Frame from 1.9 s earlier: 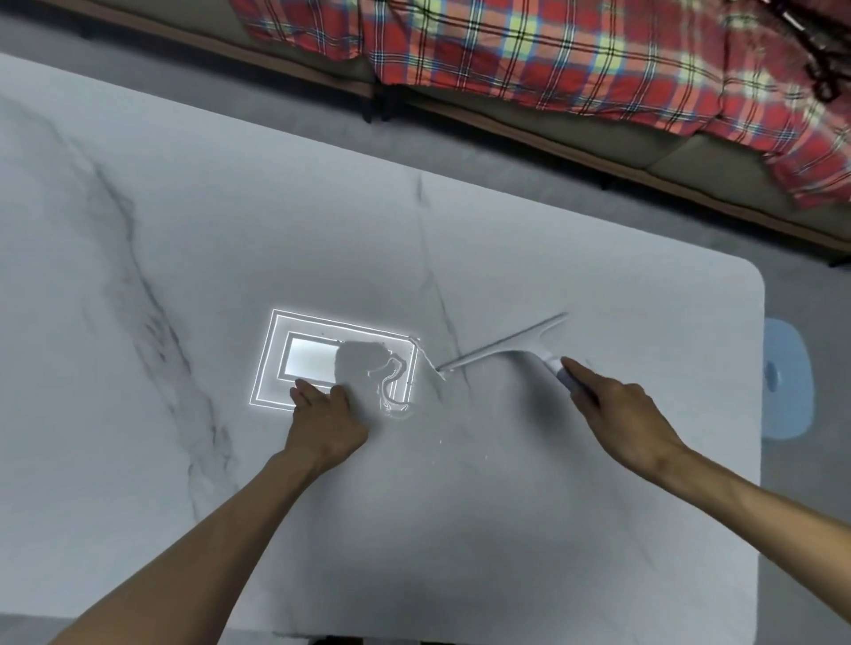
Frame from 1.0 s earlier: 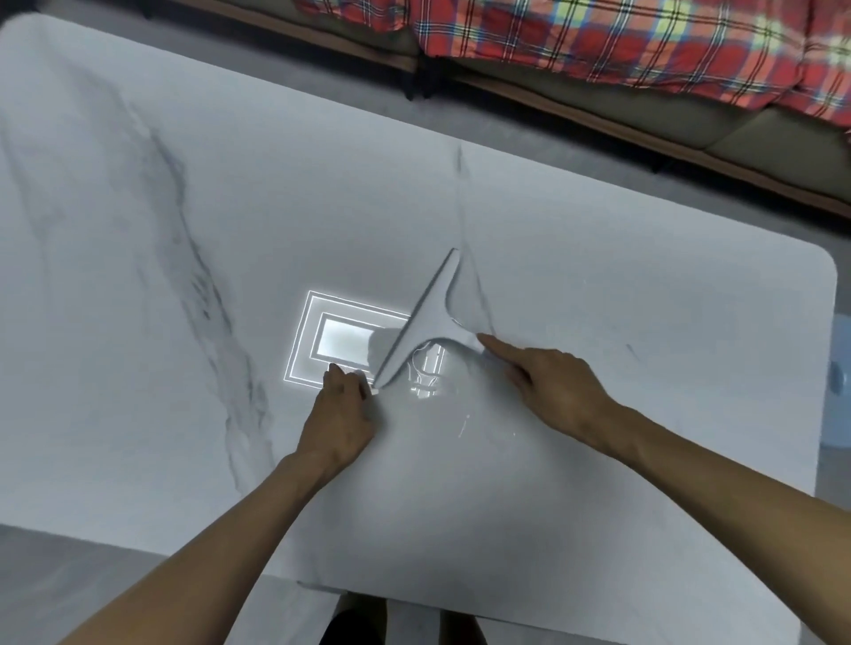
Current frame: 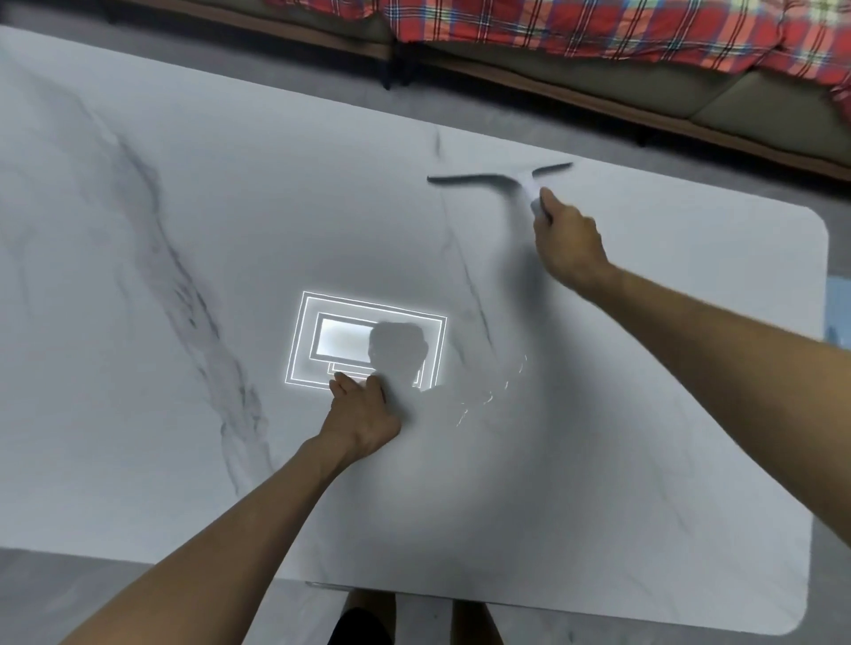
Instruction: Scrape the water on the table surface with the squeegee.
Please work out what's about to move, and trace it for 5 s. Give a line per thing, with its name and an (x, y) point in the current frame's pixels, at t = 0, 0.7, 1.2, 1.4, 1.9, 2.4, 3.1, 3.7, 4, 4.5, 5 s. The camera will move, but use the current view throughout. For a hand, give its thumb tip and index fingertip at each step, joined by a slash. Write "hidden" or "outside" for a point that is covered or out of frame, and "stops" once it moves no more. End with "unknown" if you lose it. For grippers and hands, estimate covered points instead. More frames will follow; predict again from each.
white squeegee: (525, 181) (615, 175) (610, 349) (639, 297) (549, 275) (628, 422) (527, 239) (545, 479) (630, 519) (373, 619) (552, 582)
left hand: (374, 414)/(369, 387) (385, 411)/(376, 376) (388, 413)/(379, 377) (384, 412)/(379, 376) (375, 410)/(374, 383) (418, 503)/(419, 500) (361, 531)/(355, 515) (376, 551)/(367, 530) (375, 551)/(368, 531) (325, 580)/(322, 570) (387, 605)/(380, 566)
right hand: (546, 222)/(542, 212) (624, 199)/(611, 213) (632, 391)/(628, 372) (654, 313)/(644, 316) (573, 330)/(572, 298) (709, 474)/(679, 437) (529, 258)/(525, 248) (626, 529)/(596, 490) (714, 578)/(691, 540) (443, 616)/(412, 582) (643, 607)/(607, 569)

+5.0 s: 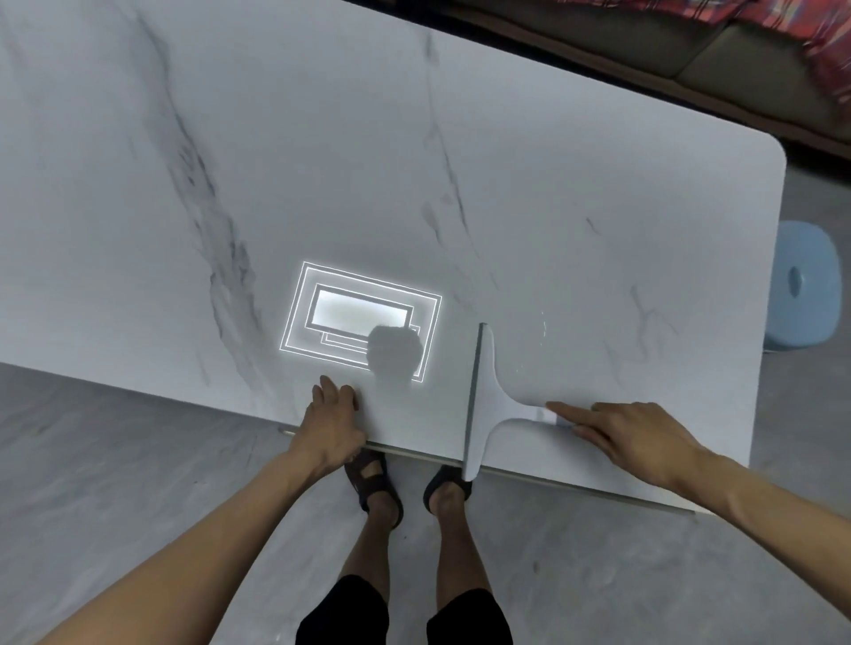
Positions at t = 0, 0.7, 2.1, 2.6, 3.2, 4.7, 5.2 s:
white squeegee: (501, 408) (477, 447) (484, 450) (589, 364) (738, 264) (593, 189) (650, 295)
left hand: (352, 437)/(349, 409) (415, 446)/(414, 431) (426, 437)/(418, 429) (500, 438)/(497, 415) (539, 357)/(532, 353) (490, 278)/(480, 283) (516, 326)/(523, 325)
right hand: (579, 421)/(551, 396) (538, 446)/(510, 428) (526, 422)/(497, 417) (662, 364)/(630, 352) (798, 294)/(771, 284) (634, 225)/(617, 199) (723, 317)/(695, 296)

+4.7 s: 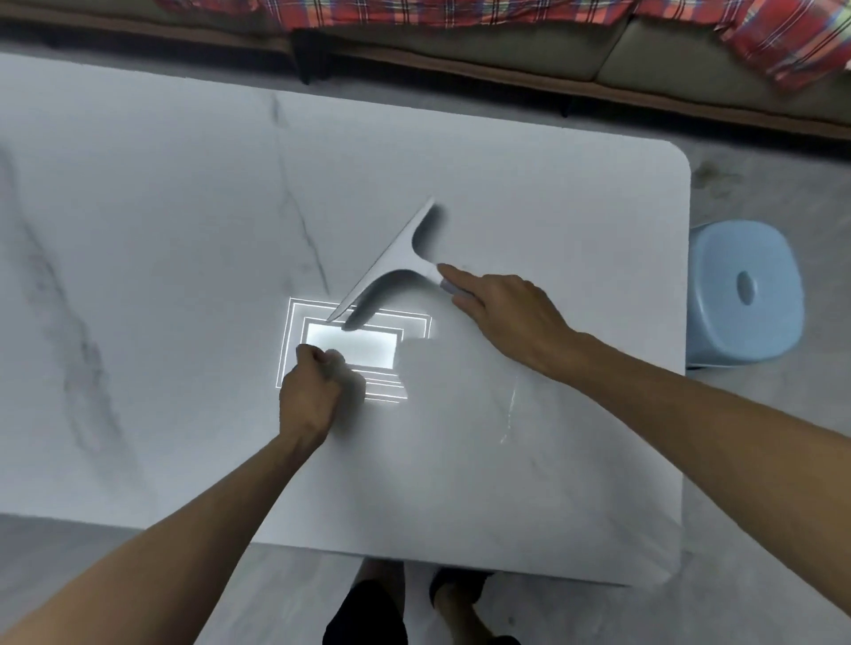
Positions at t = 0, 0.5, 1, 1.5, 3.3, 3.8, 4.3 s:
white squeegee: (407, 258) (504, 360) (458, 279) (313, 441) hidden (683, 182) (686, 262)
left hand: (332, 359)/(325, 363) (365, 409)/(373, 407) (340, 345)/(329, 352) (254, 379)/(250, 371) (463, 342)/(449, 320) (464, 345)/(451, 340) (436, 409)/(426, 385)
right hand: (458, 292)/(441, 263) (585, 380)/(555, 356) (515, 304)/(492, 277) (368, 404)/(336, 413) unknown

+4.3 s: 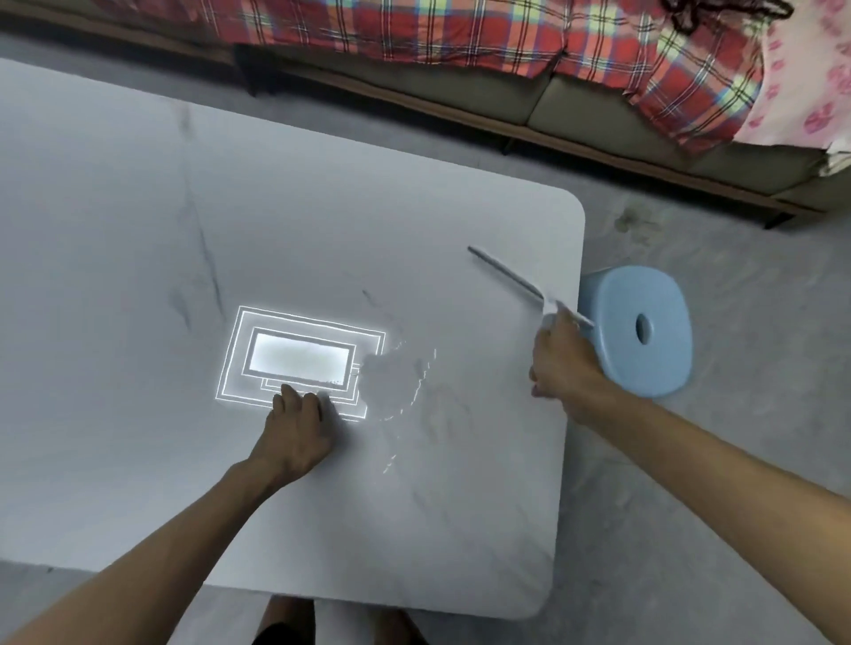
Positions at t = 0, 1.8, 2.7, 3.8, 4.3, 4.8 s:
white squeegee: (549, 303) (415, 263) (470, 492) (476, 596) (616, 582) (506, 611)
left hand: (315, 433)/(312, 407) (247, 522)/(244, 511) (271, 578)/(272, 553) (379, 625)/(379, 591) (415, 597)/(395, 558) (377, 576)/(374, 570)
right hand: (544, 280)/(525, 299) (410, 307)/(406, 273) (537, 544)/(519, 510) (557, 610)/(527, 577) (694, 602)/(661, 574) (562, 603)/(529, 578)

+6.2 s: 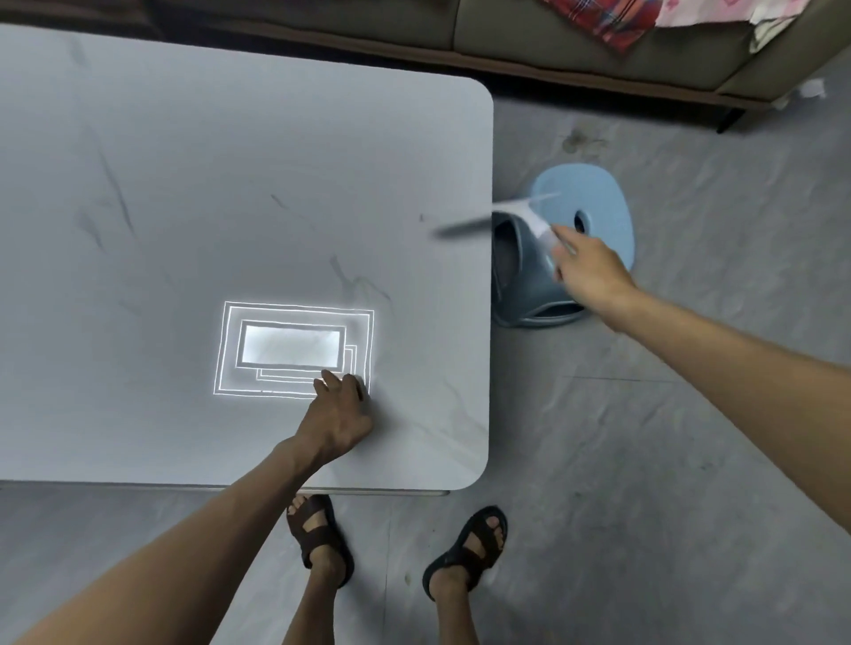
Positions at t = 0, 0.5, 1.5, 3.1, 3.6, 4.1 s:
white squeegee: (523, 210) (479, 255) (305, 487) (518, 376) (517, 207) (545, 387)
left hand: (357, 414)/(349, 387) (366, 417)/(355, 384) (229, 435)/(221, 442) (389, 449)/(369, 422) unknown
right hand: (541, 220)/(533, 238) (507, 298)/(498, 272) (350, 462)/(342, 454) (576, 377)/(557, 359) (535, 235)/(533, 247) (606, 419)/(583, 398)

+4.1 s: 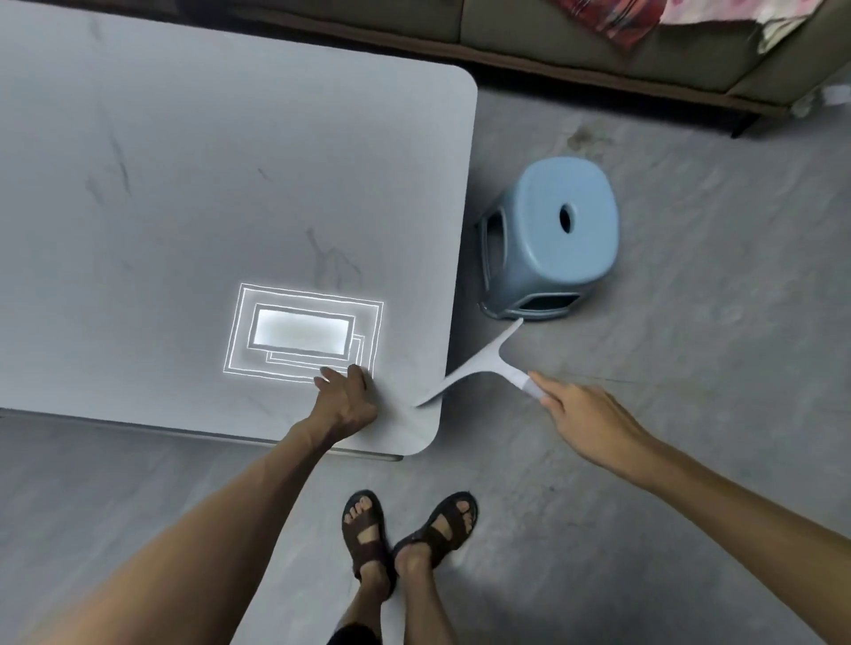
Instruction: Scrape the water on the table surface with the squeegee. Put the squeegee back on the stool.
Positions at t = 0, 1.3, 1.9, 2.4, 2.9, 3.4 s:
white squeegee: (493, 362) (474, 159) (371, 363) (542, 341) (611, 239) (590, 187)
left hand: (366, 409)/(354, 378) (426, 426)/(404, 419) (411, 486)/(396, 474) (458, 463)/(446, 451) (632, 313)/(612, 322) (603, 281)/(593, 278)
right hand: (545, 394)/(530, 375) (465, 187)/(458, 201) (426, 393)/(387, 349) (588, 345)/(548, 330) (620, 268)/(620, 275) (585, 227)/(581, 231)

